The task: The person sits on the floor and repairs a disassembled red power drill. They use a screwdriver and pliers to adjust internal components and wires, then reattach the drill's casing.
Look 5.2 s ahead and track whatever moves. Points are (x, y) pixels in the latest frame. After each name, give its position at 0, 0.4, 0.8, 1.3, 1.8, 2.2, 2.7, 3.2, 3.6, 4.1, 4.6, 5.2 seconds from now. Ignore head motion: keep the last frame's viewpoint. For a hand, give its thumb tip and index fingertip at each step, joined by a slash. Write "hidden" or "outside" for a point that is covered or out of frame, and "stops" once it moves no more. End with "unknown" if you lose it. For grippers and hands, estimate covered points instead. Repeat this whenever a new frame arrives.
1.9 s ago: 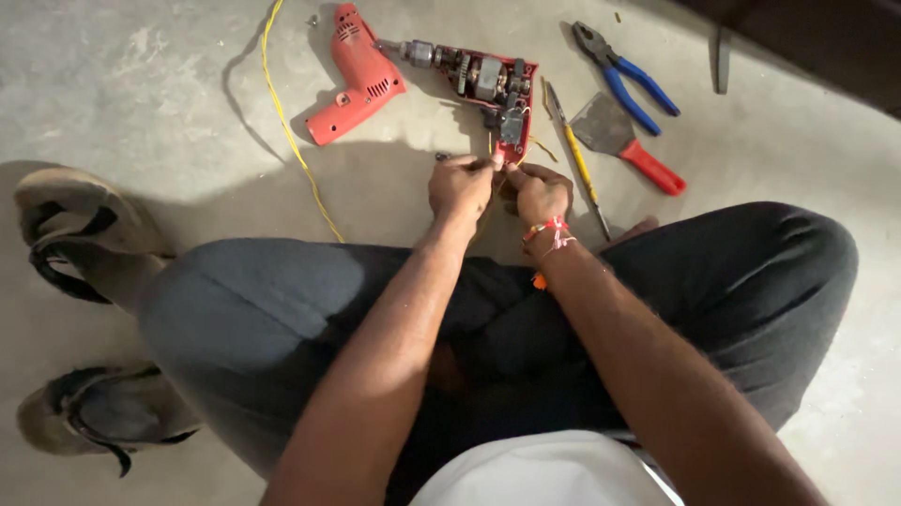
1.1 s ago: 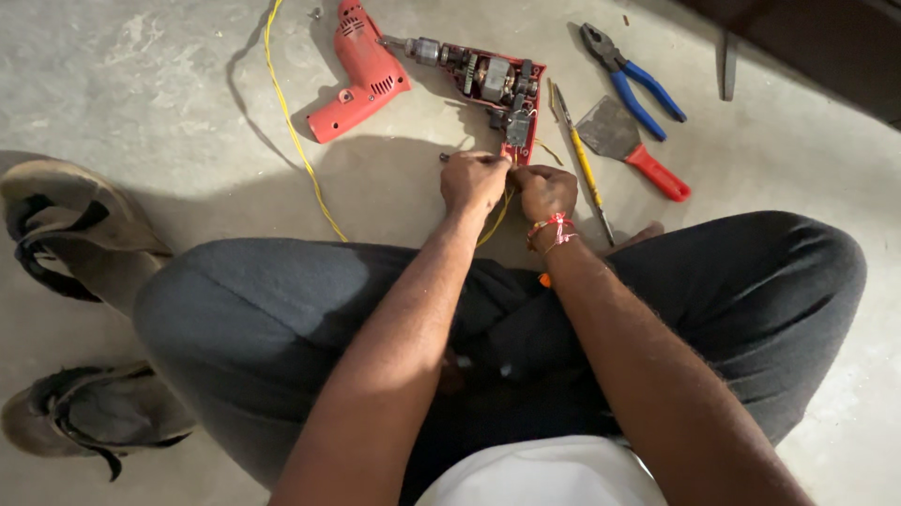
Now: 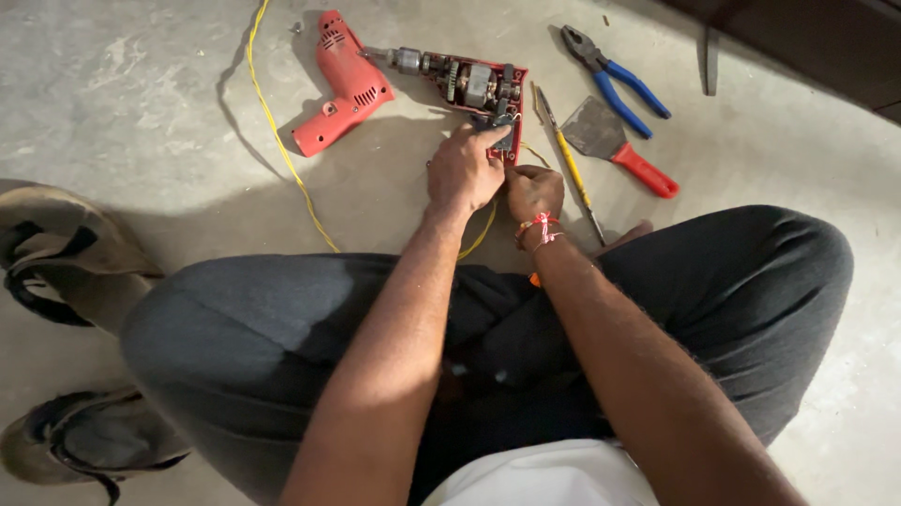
yellow-handled screwdriver: (570, 163) (570, 163) (570, 163) (570, 163) (570, 163) (570, 163) (570, 163) (570, 163) (570, 163) (570, 163) (532, 175) (535, 61)
left hand: (492, 158)/(505, 125) (493, 158)/(505, 129) (492, 157)/(505, 129) (495, 159)/(508, 124) (494, 158)/(486, 152) (492, 157)/(486, 152) (496, 158)/(485, 157) (493, 157)/(484, 153) (495, 157)/(484, 156) (498, 151)/(491, 150) (495, 148)/(478, 152) (485, 156)/(478, 148)
right hand: (510, 169)/(512, 167) (509, 165)/(513, 164) (505, 163)/(511, 161) (502, 162)/(514, 159) (505, 161)/(509, 161) (503, 162)/(510, 161) (504, 163)/(509, 162) (504, 163)/(509, 163) (504, 163)/(509, 161) (546, 121)/(548, 123) (575, 168)/(583, 156) (623, 51)/(621, 38)

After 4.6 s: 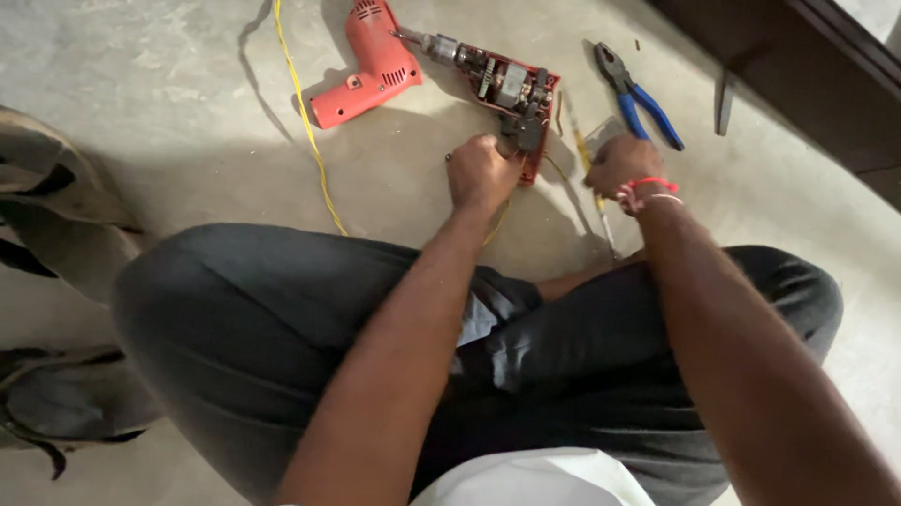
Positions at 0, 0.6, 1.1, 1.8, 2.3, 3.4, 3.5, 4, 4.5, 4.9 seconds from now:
yellow-handled screwdriver: (588, 171) (667, 70) (618, 63) (612, 66) (564, 73) (582, 61) (578, 63) (572, 66) (573, 71) (558, 66)
left hand: (517, 147)/(499, 149) (507, 153)/(500, 145) (505, 155)/(500, 149) (506, 155)/(504, 151) (517, 156)/(508, 153) (517, 149)/(508, 147) (516, 148)/(510, 147) (513, 146)/(503, 144) (520, 152)/(508, 147) (520, 150)/(512, 134)
right hand: (588, 179)/(596, 168) (662, 70)/(662, 58) (580, 80)/(593, 70) (576, 82)/(587, 76) (546, 102)/(543, 71) (559, 87)/(563, 60) (560, 91)/(558, 58) (555, 94)/(557, 71) (541, 97)/(560, 80) (533, 102)/(543, 84)

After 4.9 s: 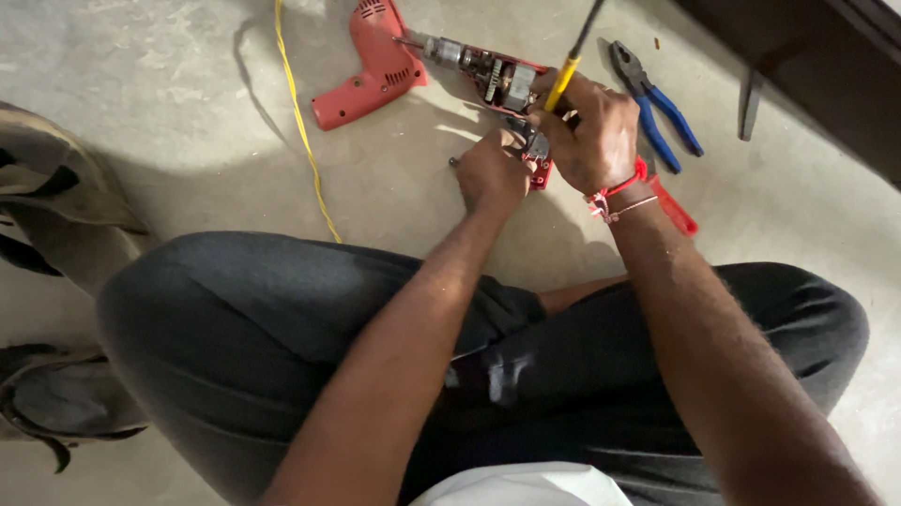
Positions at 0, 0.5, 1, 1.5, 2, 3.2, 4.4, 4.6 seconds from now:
yellow-handled screwdriver: (563, 79) (559, 80) (584, 90) (584, 90) (602, 114) (586, 98) (561, 125) (563, 126)
right hand: (537, 115)/(548, 97) (537, 118)/(543, 101) (539, 124)/(553, 94) (550, 109)/(575, 94) (534, 115)/(568, 121) (588, 128)/(575, 123) (542, 164)/(547, 165) (543, 161)/(547, 164)

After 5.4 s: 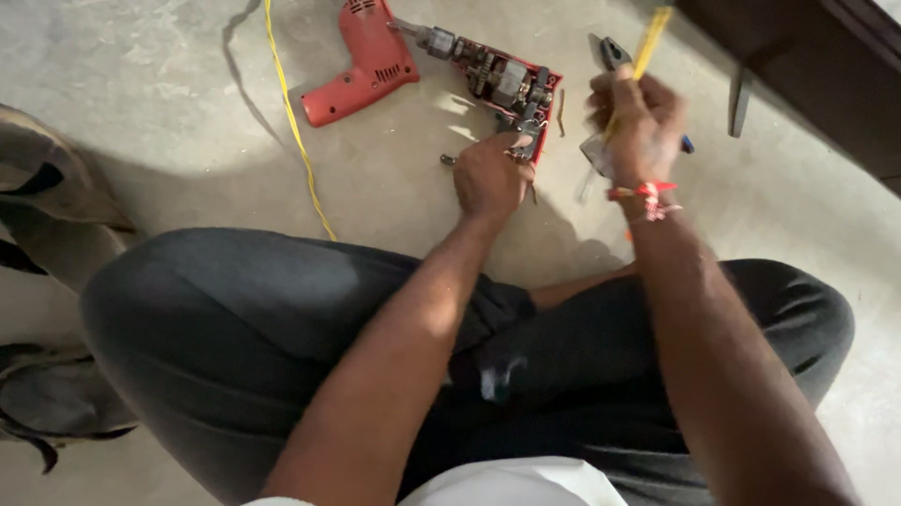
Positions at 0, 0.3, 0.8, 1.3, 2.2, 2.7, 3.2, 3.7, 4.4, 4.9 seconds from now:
yellow-handled screwdriver: (639, 67) (649, 84) (620, 95) (586, 110) (588, 111) (579, 119) (575, 126) (712, 108) (552, 100) (563, 94)
right hand: (617, 79)/(600, 91) (607, 89)/(599, 102) (584, 104)/(578, 108) (558, 127)/(558, 121) (547, 118)/(563, 109) (540, 129)/(569, 133) (543, 136)/(572, 135) (714, 116)/(684, 86) (536, 157)/(539, 123) (560, 131)/(547, 112)

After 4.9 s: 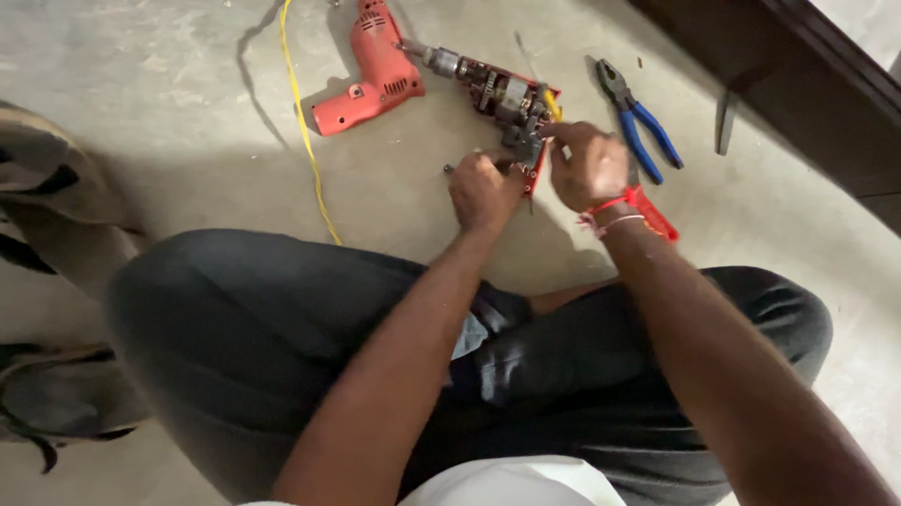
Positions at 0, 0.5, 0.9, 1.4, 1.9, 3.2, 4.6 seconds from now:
yellow-handled screwdriver: (555, 110) (625, 153) (618, 144) (618, 143) (616, 141) (614, 104) (636, 91)
yellow electrical wire: (315, 169) (321, 176) (322, 177) (323, 179) (326, 177) (327, 179) (335, 178)
right hand: (552, 144)/(539, 126) (616, 158)/(604, 151) (610, 154)/(592, 148) (611, 155)/(592, 147) (610, 150)/(591, 149) (571, 157)/(587, 156) (555, 143)/(568, 141)

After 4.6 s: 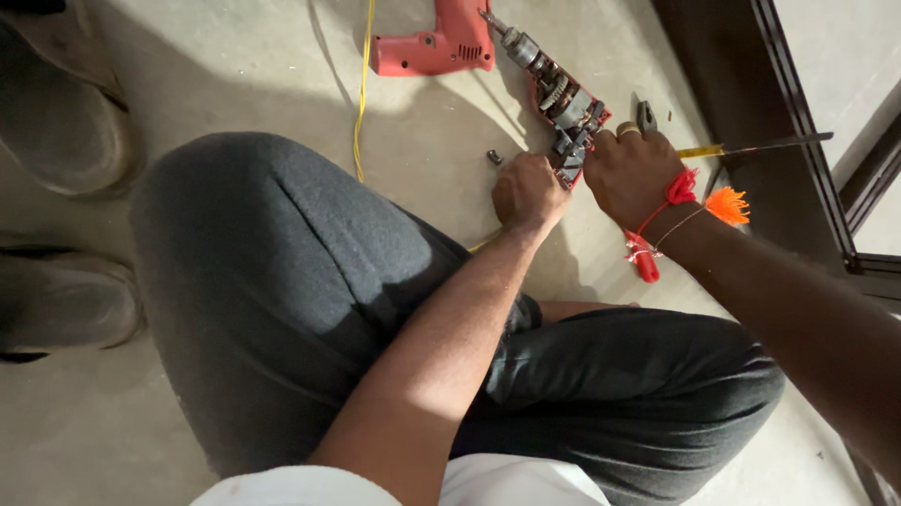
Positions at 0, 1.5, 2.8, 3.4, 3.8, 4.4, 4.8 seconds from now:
yellow-handled screwdriver: (693, 152) (689, 142) (612, 224) (604, 218) stops
right hand: (602, 171)/(613, 173) (574, 158)/(585, 157) (574, 175)/(581, 184) (562, 177)/(574, 182) stops

